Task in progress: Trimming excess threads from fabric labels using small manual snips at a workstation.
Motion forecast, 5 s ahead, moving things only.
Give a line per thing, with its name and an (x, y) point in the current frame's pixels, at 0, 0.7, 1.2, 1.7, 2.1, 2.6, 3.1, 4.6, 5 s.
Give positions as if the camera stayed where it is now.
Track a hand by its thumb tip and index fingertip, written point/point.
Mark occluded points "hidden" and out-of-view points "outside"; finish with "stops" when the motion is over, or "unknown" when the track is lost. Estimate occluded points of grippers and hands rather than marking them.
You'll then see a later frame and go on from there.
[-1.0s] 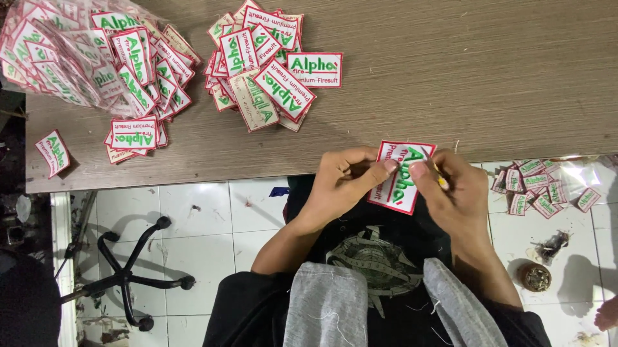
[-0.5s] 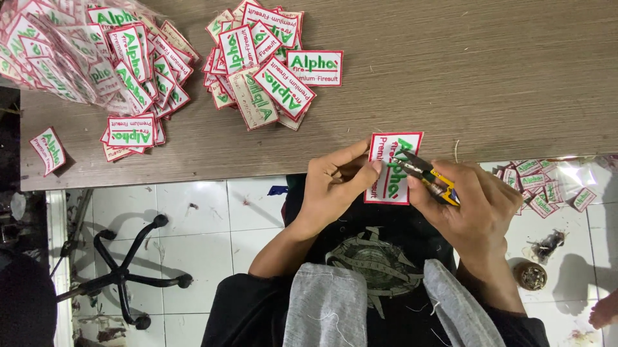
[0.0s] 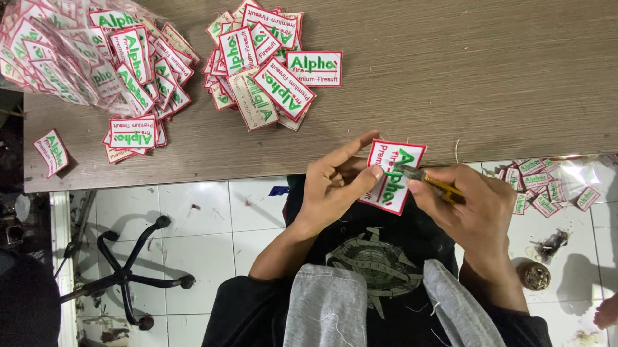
red-bordered white Alpha fabric label: (392, 176) (388, 176) (390, 175) (393, 180) (390, 181) (383, 185) (389, 185) (380, 177) (377, 182)
yellow and black thread snips: (431, 182) (435, 180) (437, 184) (440, 182) (438, 185) (427, 189) (432, 188) (431, 178) (450, 176)
left hand: (380, 169)/(377, 132) (376, 168)/(371, 131) (376, 169)/(375, 134) (377, 174)/(377, 142) (378, 173)/(384, 150) (375, 177)/(380, 151) (379, 176)/(381, 152) (379, 174)/(371, 154) (378, 176)/(373, 152)
right hand: (412, 183)/(431, 176) (414, 185)/(440, 171) (417, 184)/(444, 177) (425, 186)/(452, 175) (420, 185)/(447, 178) (408, 192)/(429, 180) (414, 189)/(434, 182) (417, 183)/(435, 169) (455, 187)/(445, 168)

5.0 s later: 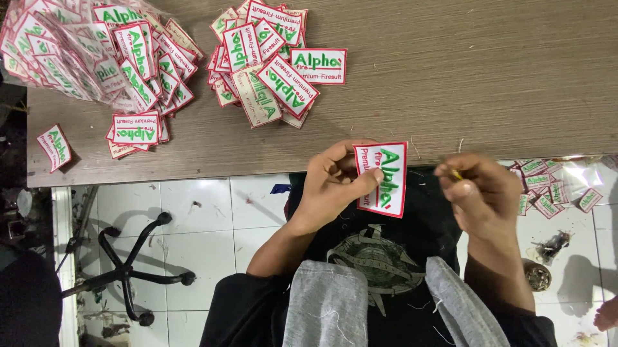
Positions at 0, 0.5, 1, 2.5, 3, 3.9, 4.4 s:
red-bordered white Alpha fabric label: (380, 179) (382, 179) (381, 169) (384, 172) (385, 169) (385, 168) (390, 185)
yellow and black thread snips: (454, 174) (429, 184) (432, 187) (421, 183) (438, 178) (425, 189) (427, 197)
left hand: (381, 173)/(377, 150) (381, 177)/(376, 146) (376, 168)/(377, 157) (378, 167)/(380, 154) (378, 164)/(379, 154) (380, 164)/(382, 150) (358, 135)/(357, 123)
right hand: (459, 185)/(449, 167) (412, 190)/(434, 177) (415, 191)/(438, 180) (408, 188)/(431, 179) (440, 193)/(435, 173) (412, 186)/(430, 192) (404, 200)/(412, 203)

